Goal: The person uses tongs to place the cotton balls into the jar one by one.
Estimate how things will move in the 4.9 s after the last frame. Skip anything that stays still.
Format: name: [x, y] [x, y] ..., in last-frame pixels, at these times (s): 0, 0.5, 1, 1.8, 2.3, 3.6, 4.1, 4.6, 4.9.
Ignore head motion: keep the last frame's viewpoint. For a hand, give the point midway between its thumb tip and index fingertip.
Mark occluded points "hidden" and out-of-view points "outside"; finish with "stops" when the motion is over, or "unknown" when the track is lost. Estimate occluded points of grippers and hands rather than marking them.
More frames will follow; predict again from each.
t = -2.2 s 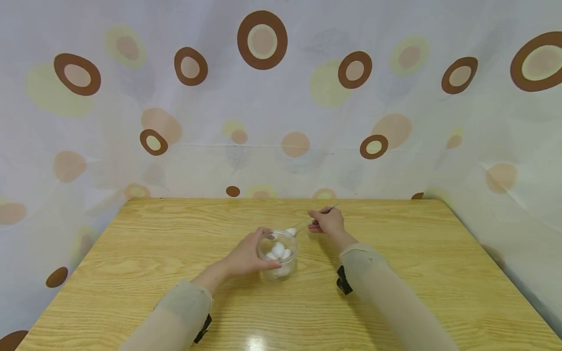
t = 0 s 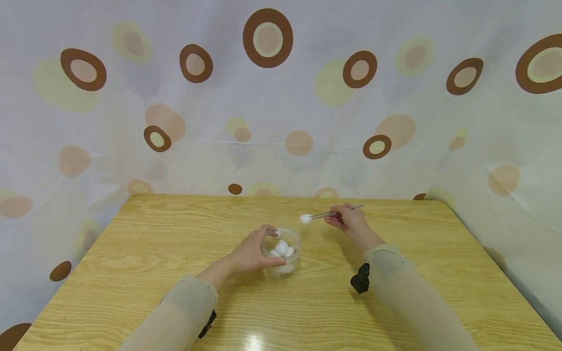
clear plastic jar: [284, 253] [290, 252] [293, 252] [293, 253] [293, 252] [254, 249] stops
metal tweezers: [333, 213] [341, 208] [339, 209] [329, 216] [326, 219] [310, 215] [300, 217] stops
white cotton ball: [305, 218] [312, 212] [310, 214] [301, 229] [299, 238] hidden hidden hidden hidden
right hand: [338, 206] [344, 201] [343, 202] [332, 209] [329, 213] [313, 209] [302, 213] stops

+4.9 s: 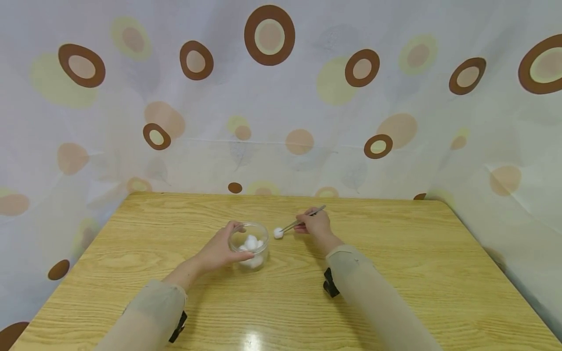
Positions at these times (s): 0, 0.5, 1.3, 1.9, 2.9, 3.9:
clear plastic jar: [250, 247] [251, 247] [262, 245] [278, 244] [299, 246] [303, 248]
metal tweezers: [302, 219] [308, 220] [332, 206] [343, 204] [336, 209] [335, 216]
white cotton ball: [278, 233] [283, 230] [304, 210] [314, 206] [309, 220] [309, 231]
left hand: [258, 237] [258, 236] [269, 234] [286, 234] [306, 236] [309, 238]
right hand: [305, 214] [313, 213] [336, 202] [346, 198] [338, 204] [337, 212]

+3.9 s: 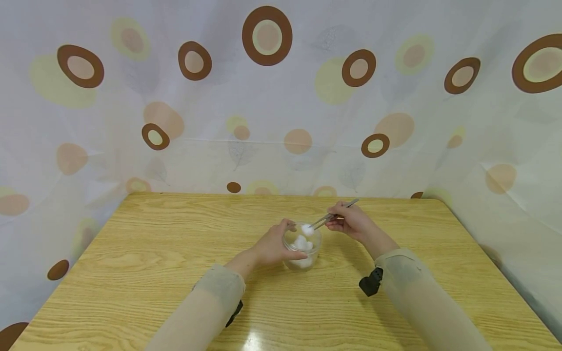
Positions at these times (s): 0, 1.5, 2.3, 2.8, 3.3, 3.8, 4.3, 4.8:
metal tweezers: [333, 214] [347, 214] [344, 223] [344, 226] [341, 230] [339, 234] [336, 242] [333, 244]
right hand: [334, 210] [346, 208] [344, 215] [344, 218] [340, 224] [338, 228] [335, 236] [333, 239]

